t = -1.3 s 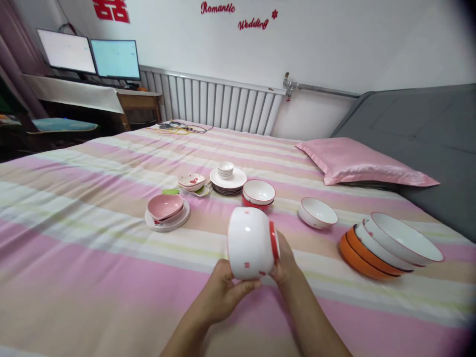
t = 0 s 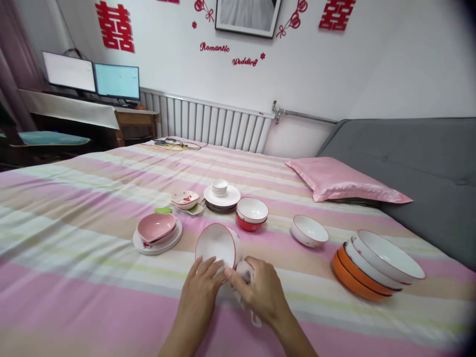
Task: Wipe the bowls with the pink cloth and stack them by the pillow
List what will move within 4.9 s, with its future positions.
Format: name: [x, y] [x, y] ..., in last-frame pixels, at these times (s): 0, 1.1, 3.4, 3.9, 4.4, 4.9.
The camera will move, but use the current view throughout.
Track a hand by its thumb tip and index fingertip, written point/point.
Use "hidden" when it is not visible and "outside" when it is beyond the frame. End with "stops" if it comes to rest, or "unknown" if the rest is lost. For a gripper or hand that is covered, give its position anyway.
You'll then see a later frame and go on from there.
white bowl with red rim and pattern: [218, 248] hidden [251, 208] [253, 206] [239, 223] [213, 254]
pale pink cloth: [246, 281] hidden [248, 265] [268, 221] [263, 241] [253, 281]
left hand: [218, 276]/[231, 272] [211, 260]/[208, 248] [206, 263]/[206, 256] [206, 263]/[206, 255] [210, 260]/[208, 253] [211, 264]/[209, 252]

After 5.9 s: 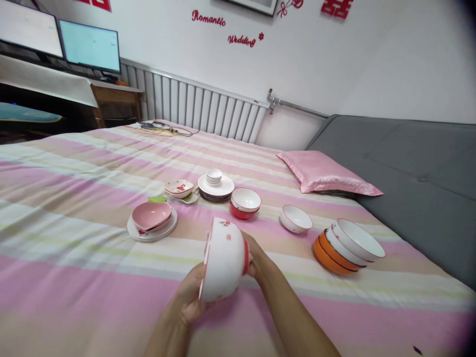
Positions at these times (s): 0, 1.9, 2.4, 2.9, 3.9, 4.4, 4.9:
white bowl with red rim and pattern: [224, 260] hidden hidden [298, 212] [301, 216] stops
white bowl with red rim and pattern: [245, 200] [245, 200] [245, 200] [245, 200] [244, 199] [225, 209] [215, 241]
pale pink cloth: hidden hidden hidden [302, 230] hidden hidden [247, 273]
left hand: [228, 270]/[231, 263] [225, 251]/[221, 251] [225, 251]/[221, 250] [225, 251]/[220, 251] [223, 254]/[218, 253] [197, 237]/[205, 237] [210, 249]/[201, 235]

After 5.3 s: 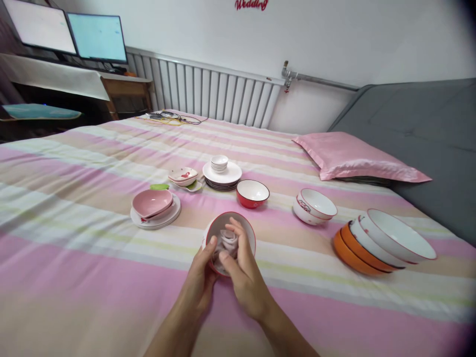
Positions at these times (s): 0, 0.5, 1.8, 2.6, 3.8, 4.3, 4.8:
white bowl with red rim and pattern: [229, 241] [221, 238] [227, 246] [224, 241] [225, 237] [250, 259] [213, 238]
pale pink cloth: [226, 245] [232, 240] [235, 229] hidden [208, 254] [268, 228] [213, 247]
left hand: [218, 238]/[225, 233] [218, 240]/[216, 226] [226, 243]/[227, 232] [239, 267]/[214, 232] [216, 247]/[208, 227] [249, 275]/[243, 244] unknown
right hand: [226, 251]/[229, 227] [231, 253]/[234, 234] [233, 248]/[221, 251] [234, 253]/[221, 250] [214, 268]/[210, 240] [264, 216]/[250, 221] [205, 266]/[213, 232]

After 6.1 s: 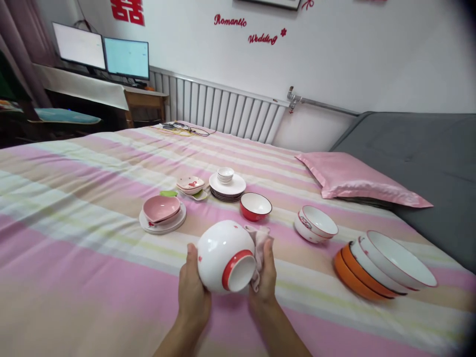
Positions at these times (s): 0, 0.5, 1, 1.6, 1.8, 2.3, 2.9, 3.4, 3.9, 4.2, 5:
white bowl with red rim and pattern: [227, 257] [229, 268] [227, 272] [247, 273] [243, 273] [225, 270] [221, 250] [235, 254] [227, 268] [222, 251] [227, 247]
pale pink cloth: [260, 252] [240, 255] [230, 262] [265, 250] [262, 254] [217, 283] [250, 251] [266, 253] [259, 245] [252, 239] [224, 252]
left hand: [195, 242]/[212, 245] [216, 253]/[217, 283] [213, 256]/[224, 284] [226, 259]/[223, 288] [227, 259]/[227, 286] [223, 275]/[226, 278] [195, 244]/[202, 234] [216, 255]/[225, 240] [207, 243]/[223, 233] [193, 241]/[217, 228] [226, 258]/[230, 246]
right hand: [267, 237]/[244, 234] [236, 259]/[232, 233] [230, 264]/[225, 242] [266, 229]/[250, 233] [260, 238]/[251, 230] [210, 284]/[206, 260] [255, 240]/[239, 237] [259, 242]/[253, 251] [260, 234]/[259, 223] [248, 253]/[258, 228] [230, 269]/[221, 250]

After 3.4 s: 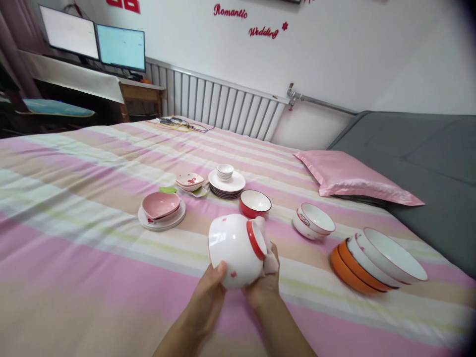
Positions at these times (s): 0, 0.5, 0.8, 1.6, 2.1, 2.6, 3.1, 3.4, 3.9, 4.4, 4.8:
white bowl with red rim and pattern: [237, 251] [229, 265] [224, 248] [230, 244] [230, 257] [222, 252] [225, 253] [223, 253] [232, 256] [240, 264] [239, 265]
pale pink cloth: [267, 250] [260, 242] [254, 237] [227, 249] [270, 236] [247, 260] [249, 249] [248, 262] [260, 254] [251, 255] [260, 237]
left hand: [218, 252]/[226, 238] [209, 240]/[224, 230] [194, 238]/[218, 225] [229, 255]/[232, 243] [209, 241]/[217, 234] [206, 240]/[214, 229] [208, 241]/[216, 232] [209, 240]/[216, 233] [228, 253]/[235, 262] [250, 286]/[251, 309] [219, 254]/[222, 267]
right hand: [261, 239]/[254, 248] [261, 231]/[260, 220] [251, 250]/[259, 225] [233, 266]/[224, 247] [270, 231]/[272, 223] [249, 254]/[238, 247] [262, 254]/[244, 245] [255, 260]/[238, 258] [264, 249]/[259, 234] [246, 258]/[233, 248] [269, 232]/[254, 217]

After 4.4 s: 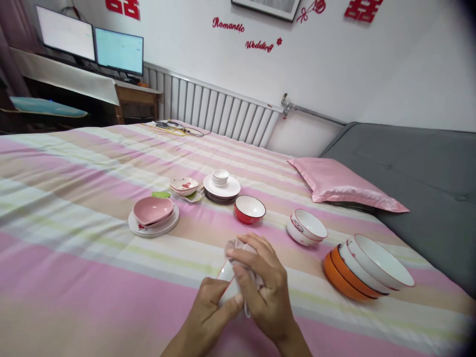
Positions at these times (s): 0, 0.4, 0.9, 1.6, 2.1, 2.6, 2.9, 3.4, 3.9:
white bowl with red rim and pattern: [234, 273] [233, 273] [215, 252] [228, 262] [244, 289] [216, 261] [216, 253] [225, 257] [241, 285]
pale pink cloth: [246, 263] [255, 244] [226, 261] [229, 258] [257, 250] [246, 252] [233, 262] [230, 262] [249, 243]
left hand: [244, 296]/[245, 320] [213, 262]/[216, 275] [196, 247]/[212, 235] [222, 270]/[219, 306] [241, 313]/[221, 319] [182, 244]/[205, 233] [198, 247]/[224, 238] [224, 262]/[227, 285] [265, 330]/[226, 325]
right hand: [240, 267]/[228, 255] [264, 239]/[250, 224] [222, 274]/[229, 243] [229, 276]/[222, 252] [259, 236]/[246, 232] [248, 257]/[256, 235] [216, 273]/[242, 244] [224, 275]/[227, 248] [253, 241]/[244, 233]

